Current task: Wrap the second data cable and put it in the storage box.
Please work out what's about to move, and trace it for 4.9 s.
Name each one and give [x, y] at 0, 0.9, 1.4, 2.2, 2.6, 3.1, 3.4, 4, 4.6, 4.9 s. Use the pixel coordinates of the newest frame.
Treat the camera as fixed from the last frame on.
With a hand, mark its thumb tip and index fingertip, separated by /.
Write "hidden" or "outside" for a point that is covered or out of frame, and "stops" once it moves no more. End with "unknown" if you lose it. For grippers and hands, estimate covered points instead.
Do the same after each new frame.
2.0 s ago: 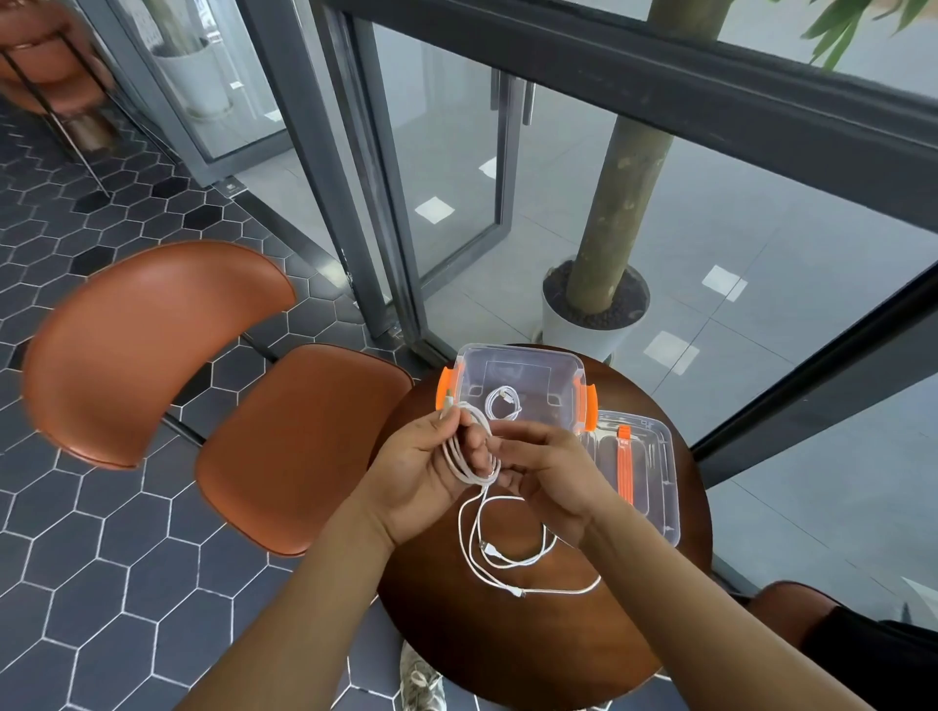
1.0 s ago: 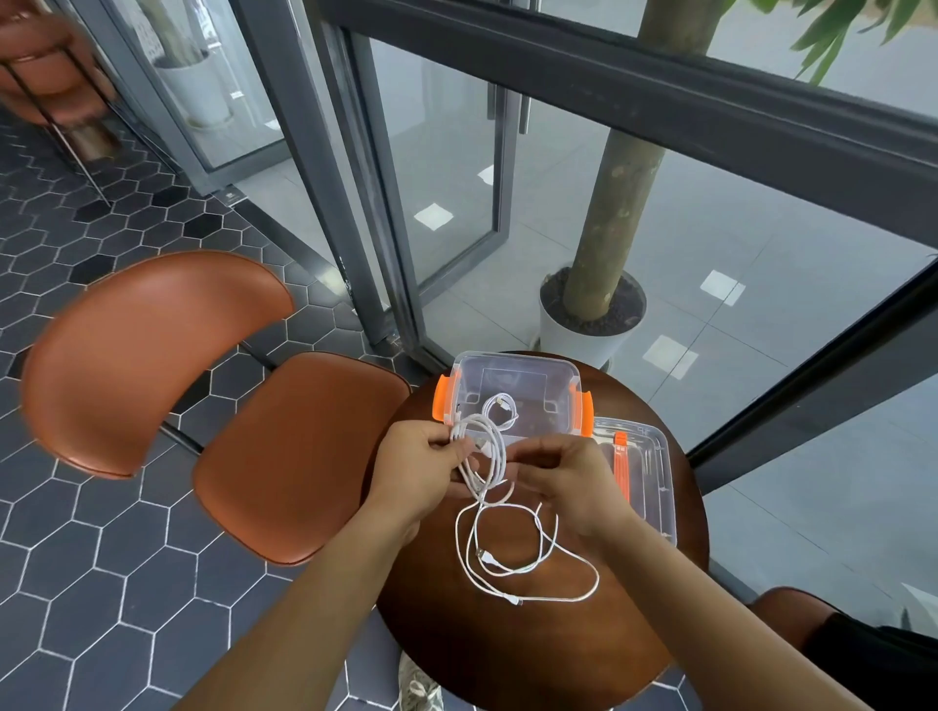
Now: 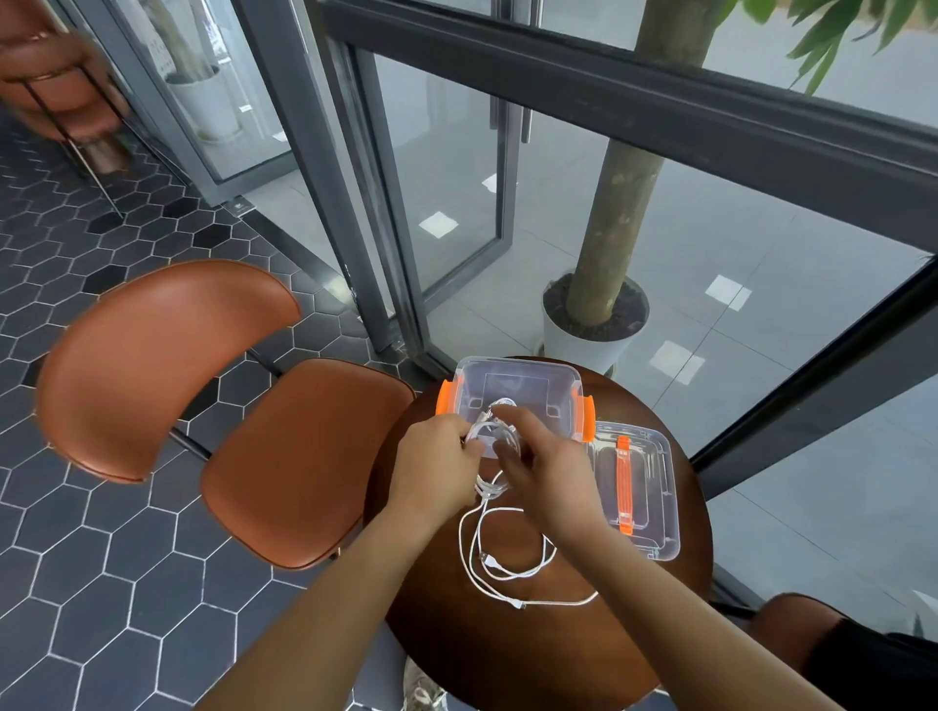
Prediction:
white data cable: [492, 454] [499, 451] [499, 452] [493, 457] [493, 456] [495, 448] [479, 442] [494, 443] [501, 477] [513, 492]
left hand: [477, 436]/[478, 451] [485, 432]/[482, 457] [487, 431]/[489, 453] [475, 437]/[484, 456] [478, 433]/[486, 456] [487, 426]/[488, 453] [463, 429]/[470, 444] [472, 442]/[480, 447] [480, 468]/[491, 472] [495, 478]/[503, 490]
right hand: [499, 440]/[496, 410] [509, 426]/[504, 418] [502, 445]/[507, 417] [490, 466]/[498, 389] [491, 443]/[503, 420] [505, 429]/[513, 429] [497, 431]/[499, 424] [549, 436]/[542, 442] [536, 441]/[507, 471] [523, 499]/[522, 471]

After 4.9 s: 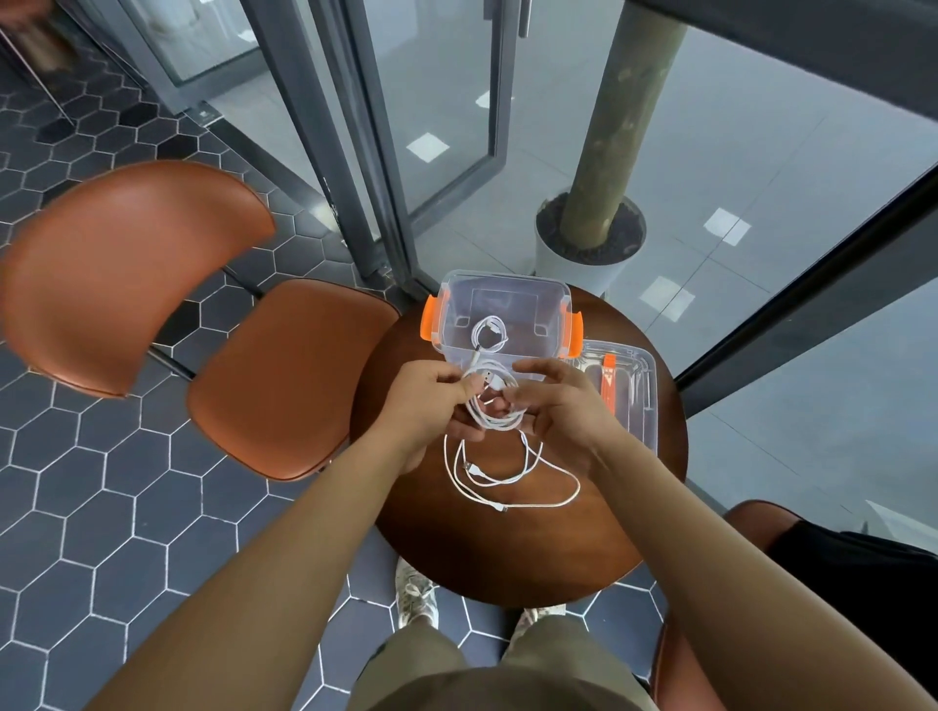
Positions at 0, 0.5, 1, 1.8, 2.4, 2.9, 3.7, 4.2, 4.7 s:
white data cable: [495, 396] [484, 416] [498, 402] [505, 382] [527, 361] [518, 317] [519, 326] [515, 334] [513, 336]
left hand: [478, 382]/[485, 393] [472, 401]/[485, 407] [490, 395]/[484, 404] [481, 378]/[487, 359] [506, 358]/[508, 338] [496, 309]/[507, 298] [504, 322]/[508, 321] [499, 340]/[507, 332] [495, 330]/[509, 322]
right hand: [505, 402]/[505, 377] [492, 424]/[502, 395] [501, 387]/[514, 385] [521, 372]/[524, 375] [547, 354]/[551, 359] [534, 311]/[539, 310] [541, 309]/[537, 309] [526, 318]/[523, 314] [521, 333]/[516, 332]

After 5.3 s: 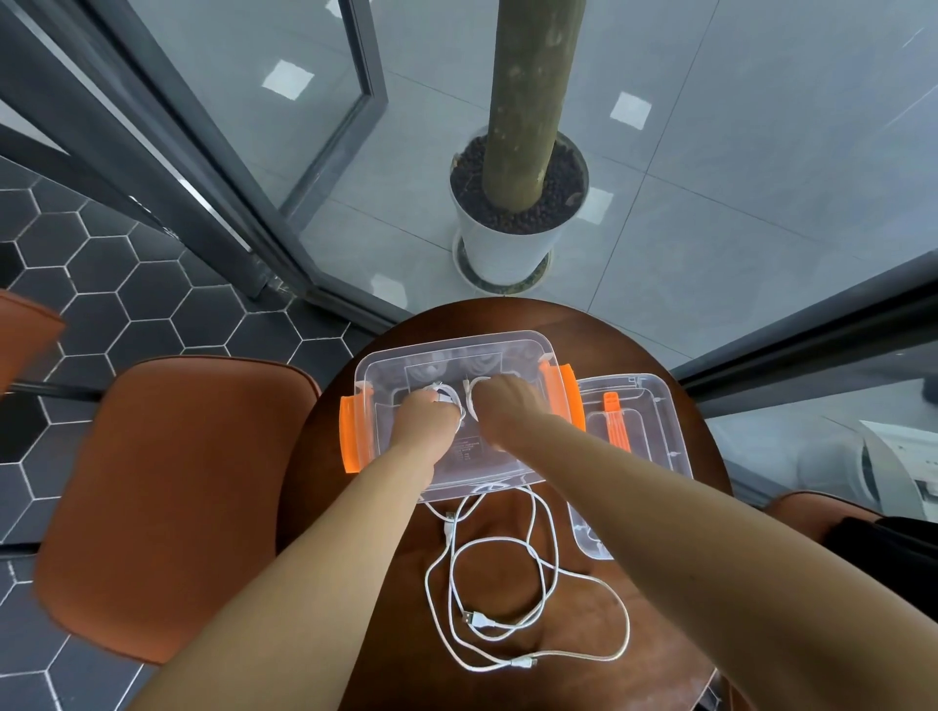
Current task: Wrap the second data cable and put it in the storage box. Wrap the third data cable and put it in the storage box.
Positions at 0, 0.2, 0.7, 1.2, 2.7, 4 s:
white data cable: [481, 400] [480, 399] [488, 412] [497, 425] stops
white data cable: [498, 578] [498, 578] [498, 578] [498, 578] [502, 564] [497, 657]
left hand: [446, 408]/[448, 398] [451, 403]/[443, 379] [462, 433]/[448, 391] [445, 530]/[442, 486] [473, 552]/[455, 542] [410, 601]/[460, 602]
right hand: [491, 414]/[482, 403] [491, 403]/[480, 393] [506, 413]/[496, 398] [534, 526]/[526, 519] [532, 569]/[516, 548] [544, 644]/[526, 643]

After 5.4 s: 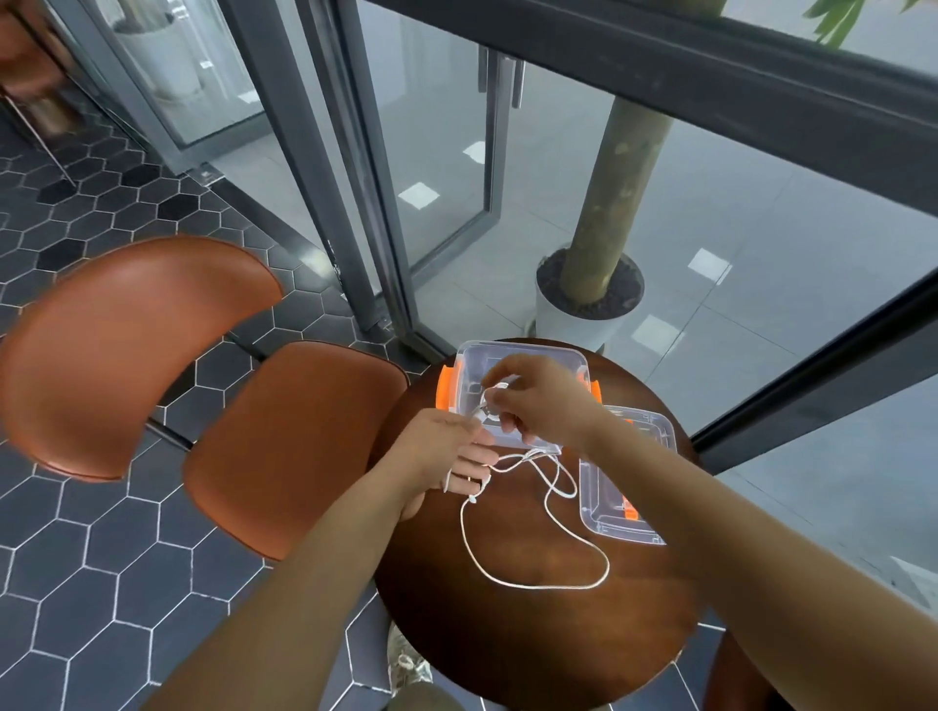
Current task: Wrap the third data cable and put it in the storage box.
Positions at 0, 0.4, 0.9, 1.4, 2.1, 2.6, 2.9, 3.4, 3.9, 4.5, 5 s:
white data cable: [478, 452] [484, 437] [465, 432] [462, 436] [485, 428] [480, 432] [431, 396] [405, 409] [441, 403] [453, 423] [470, 413]
left hand: [485, 422]/[495, 446] [483, 416]/[497, 431] [449, 389]/[474, 394] [430, 367]/[451, 373] [479, 419]/[490, 440] [459, 386]/[489, 385] [394, 347]/[413, 346] [359, 328]/[377, 332] [417, 349]/[444, 350] [465, 373]/[486, 404] [468, 376]/[496, 381]
right hand: [492, 392]/[486, 399] [495, 406]/[493, 413] [470, 424]/[475, 443] [496, 459]/[498, 477] [500, 413]/[504, 431] [488, 428]/[480, 420] [506, 446]/[511, 451] [555, 506]/[532, 479] [446, 442]/[433, 454] [499, 371]/[514, 394] [482, 374]/[488, 371]

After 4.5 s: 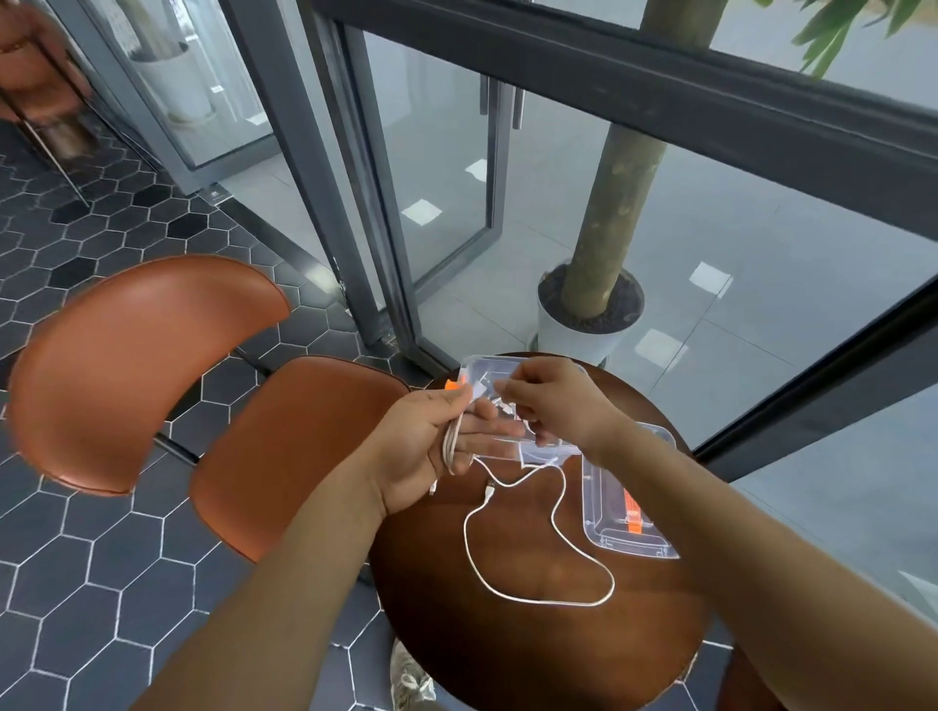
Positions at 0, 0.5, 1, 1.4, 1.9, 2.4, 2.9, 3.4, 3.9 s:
white data cable: [457, 435] [474, 425] [464, 411] [473, 424] [487, 446] [467, 445] [470, 423] [479, 427] [492, 432]
left hand: [468, 387]/[490, 417] [472, 389]/[499, 395] [443, 370]/[469, 374] [446, 373]/[461, 381] [493, 430]/[506, 465] [467, 413]/[499, 428] [457, 382]/[489, 384] [460, 386]/[478, 396] [477, 402]/[492, 415]
right hand: [502, 384]/[516, 407] [485, 388]/[490, 385] [489, 444]/[498, 445] [517, 461]/[519, 475] [510, 392]/[524, 419] [489, 414]/[487, 417] [492, 441]/[494, 444] [496, 471]/[495, 473] [504, 428]/[500, 417]

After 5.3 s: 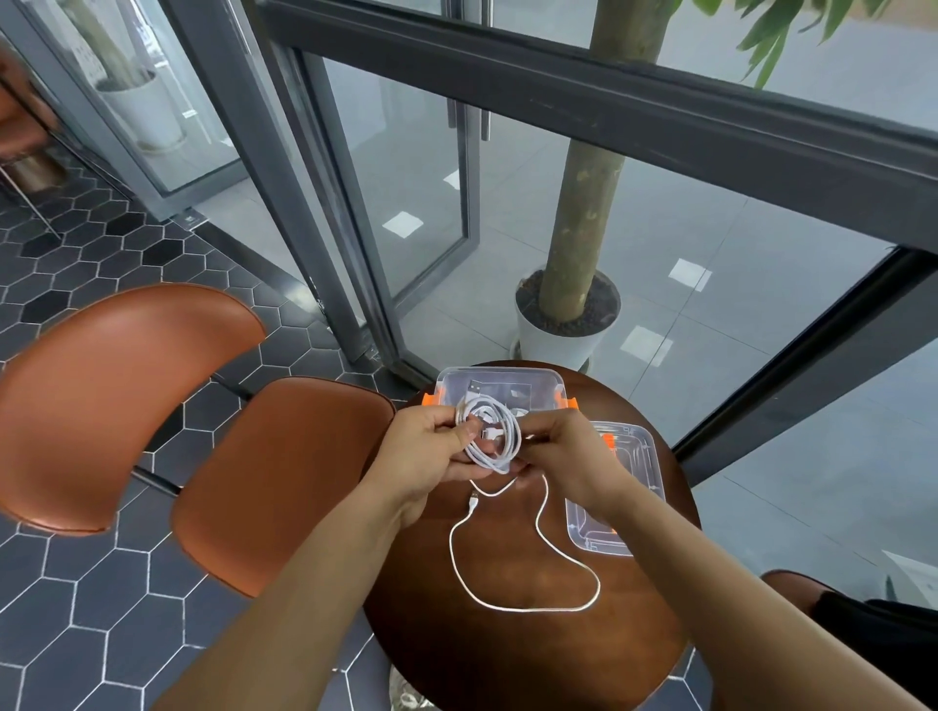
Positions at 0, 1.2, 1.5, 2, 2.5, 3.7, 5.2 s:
white data cable: [488, 432] [494, 433] [504, 444] [505, 458] [504, 458] [516, 459] [488, 417]
left hand: [472, 427]/[487, 427] [470, 441]/[482, 448] [482, 440]/[495, 448] [488, 446]/[488, 461] [474, 441]/[482, 457] [501, 452]/[500, 435] [475, 419]/[470, 420]
right hand: [511, 451]/[483, 440] [559, 401]/[557, 397] [529, 418]/[519, 423] [514, 467]/[503, 452] [516, 442]/[495, 433] [533, 453]/[538, 461] [503, 411]/[503, 419]

